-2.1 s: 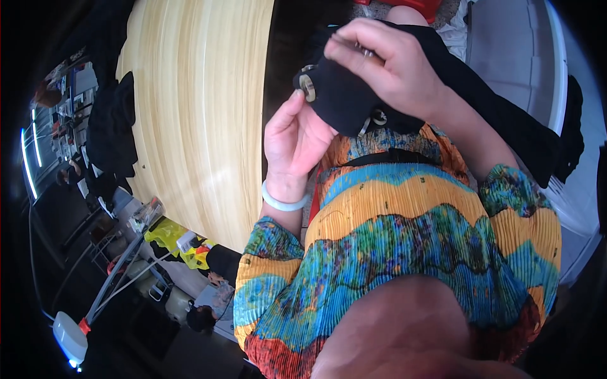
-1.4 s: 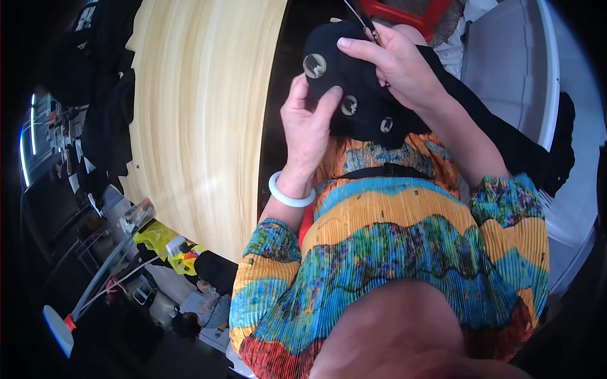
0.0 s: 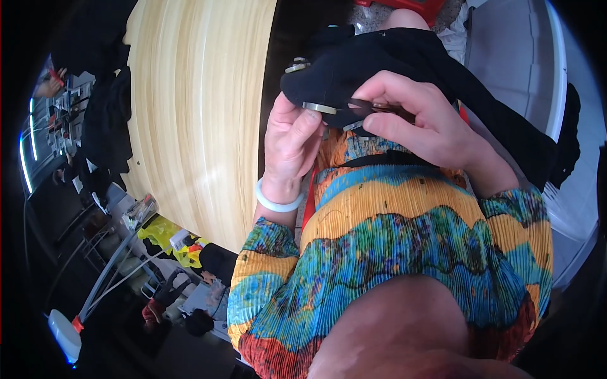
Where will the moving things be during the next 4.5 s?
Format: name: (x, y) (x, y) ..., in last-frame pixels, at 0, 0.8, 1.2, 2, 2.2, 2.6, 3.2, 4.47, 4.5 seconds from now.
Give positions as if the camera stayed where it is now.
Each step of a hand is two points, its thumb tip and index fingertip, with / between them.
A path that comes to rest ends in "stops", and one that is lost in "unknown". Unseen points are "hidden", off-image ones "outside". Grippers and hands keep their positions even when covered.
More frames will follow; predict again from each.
black knit garment with buttons: (389, 62) (396, 58) (367, 93) (372, 107) (368, 104) (364, 112) (381, 97) (381, 110) (381, 110)
small dark thread snips: (377, 107) (368, 103) (373, 25) (375, 53) (360, 50) (374, 77) (378, 29) (372, 64) (373, 64)
left hand: (311, 113)/(308, 72) (316, 117)/(311, 78) (309, 114)/(307, 75) (303, 92)/(314, 65) (304, 88)/(319, 63) (290, 67)/(312, 52) (327, 96)/(339, 87) (347, 87)/(352, 80) (343, 84)/(349, 78)
right hand: (370, 122)/(362, 106) (357, 119)/(360, 105) (374, 56)/(365, 35) (347, 63)/(325, 36) (345, 50)/(334, 38) (358, 89)/(342, 54) (364, 51)/(359, 34) (354, 80)/(348, 60) (355, 76)/(352, 55)

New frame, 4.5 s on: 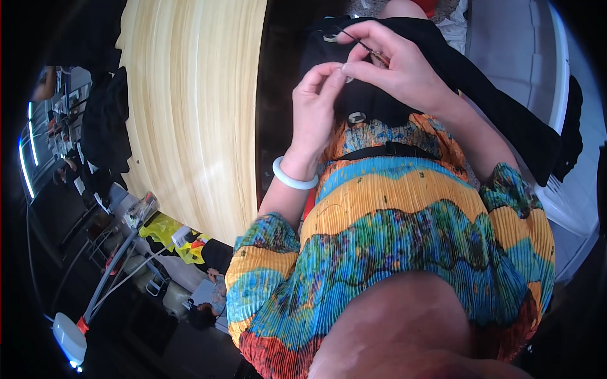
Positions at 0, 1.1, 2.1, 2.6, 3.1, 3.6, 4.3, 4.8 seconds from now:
black knit garment with buttons: (379, 99) (381, 92) (354, 102) (363, 104) (414, 52) (414, 51) (417, 53) (373, 93)
small dark thread snips: (370, 52) (355, 40) (374, 56) (370, 69) (369, 52) (372, 50) (378, 80) (402, 60)
left hand: (339, 74)/(345, 68) (301, 71)/(317, 72) unknown
right hand: (351, 65)/(348, 44) (357, 50)/(357, 40) (356, 80)/(350, 62) (355, 79)/(352, 65) (355, 73)/(352, 61) (350, 69)/(351, 58) (361, 93)/(363, 70) (374, 76)/(374, 52)

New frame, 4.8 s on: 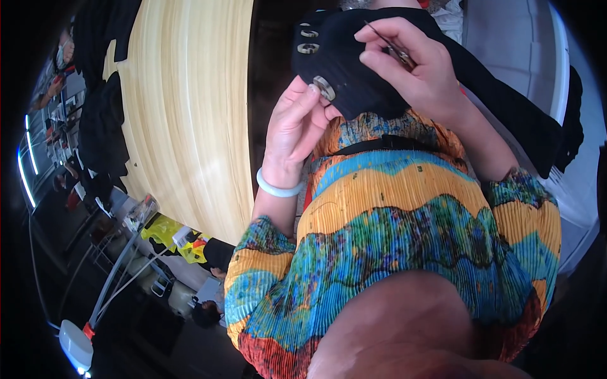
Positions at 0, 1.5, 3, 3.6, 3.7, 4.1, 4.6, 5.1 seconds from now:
black knit garment with buttons: (365, 85) (407, 28) (407, 33) (406, 32) (410, 30) (374, 41) (373, 74) (405, 29)
small dark thread snips: (394, 49) hidden (356, 77) (357, 78) (363, 72) (410, 56) (403, 46) (376, 54)
left hand: (314, 81)/(328, 61) (299, 76)/(304, 41) (276, 83)/(297, 48) (289, 82)/(308, 47) (293, 78)/(309, 44) (321, 65)/(329, 72) (341, 65)/(348, 70) (384, 100)/(379, 107)

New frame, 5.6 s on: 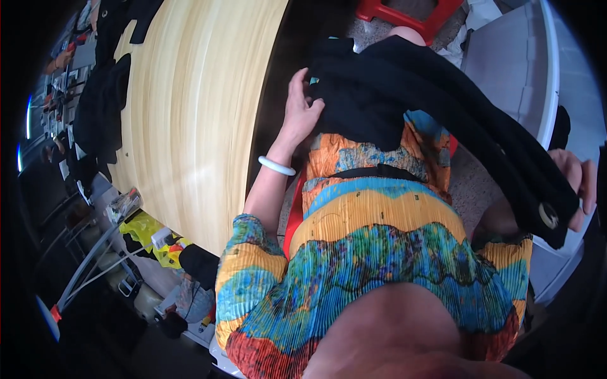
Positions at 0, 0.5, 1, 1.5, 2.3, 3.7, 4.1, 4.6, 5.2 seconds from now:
black knit garment with buttons: (408, 85) (454, 103) (364, 82) (431, 24) (197, 82) (44, 114) (63, 99) (85, 92) hidden
small dark thread snips: (441, 87) (515, 94) hidden hidden hidden outside (438, 2) (426, 24) hidden
left hand: (320, 101)/(308, 73) (331, 100)/(339, 88) (110, 61)/outside unknown

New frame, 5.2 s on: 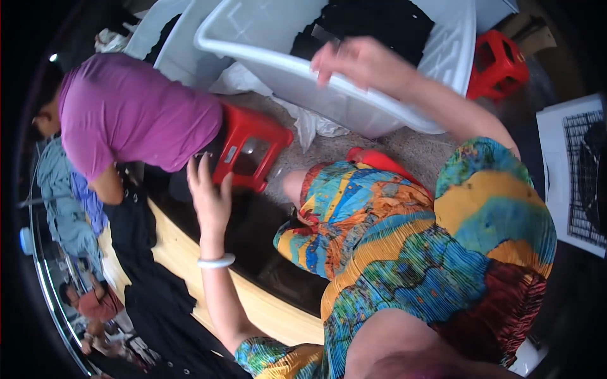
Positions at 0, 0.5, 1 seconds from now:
small dark thread snips: (329, 39) (349, 74) (354, 85)
left hand: (226, 175)/(205, 154) (327, 57)/(320, 50) (330, 74)/(325, 65)
right hand: (323, 65)/(319, 74) (370, 26)/(372, 32) (343, 89)/(351, 91)

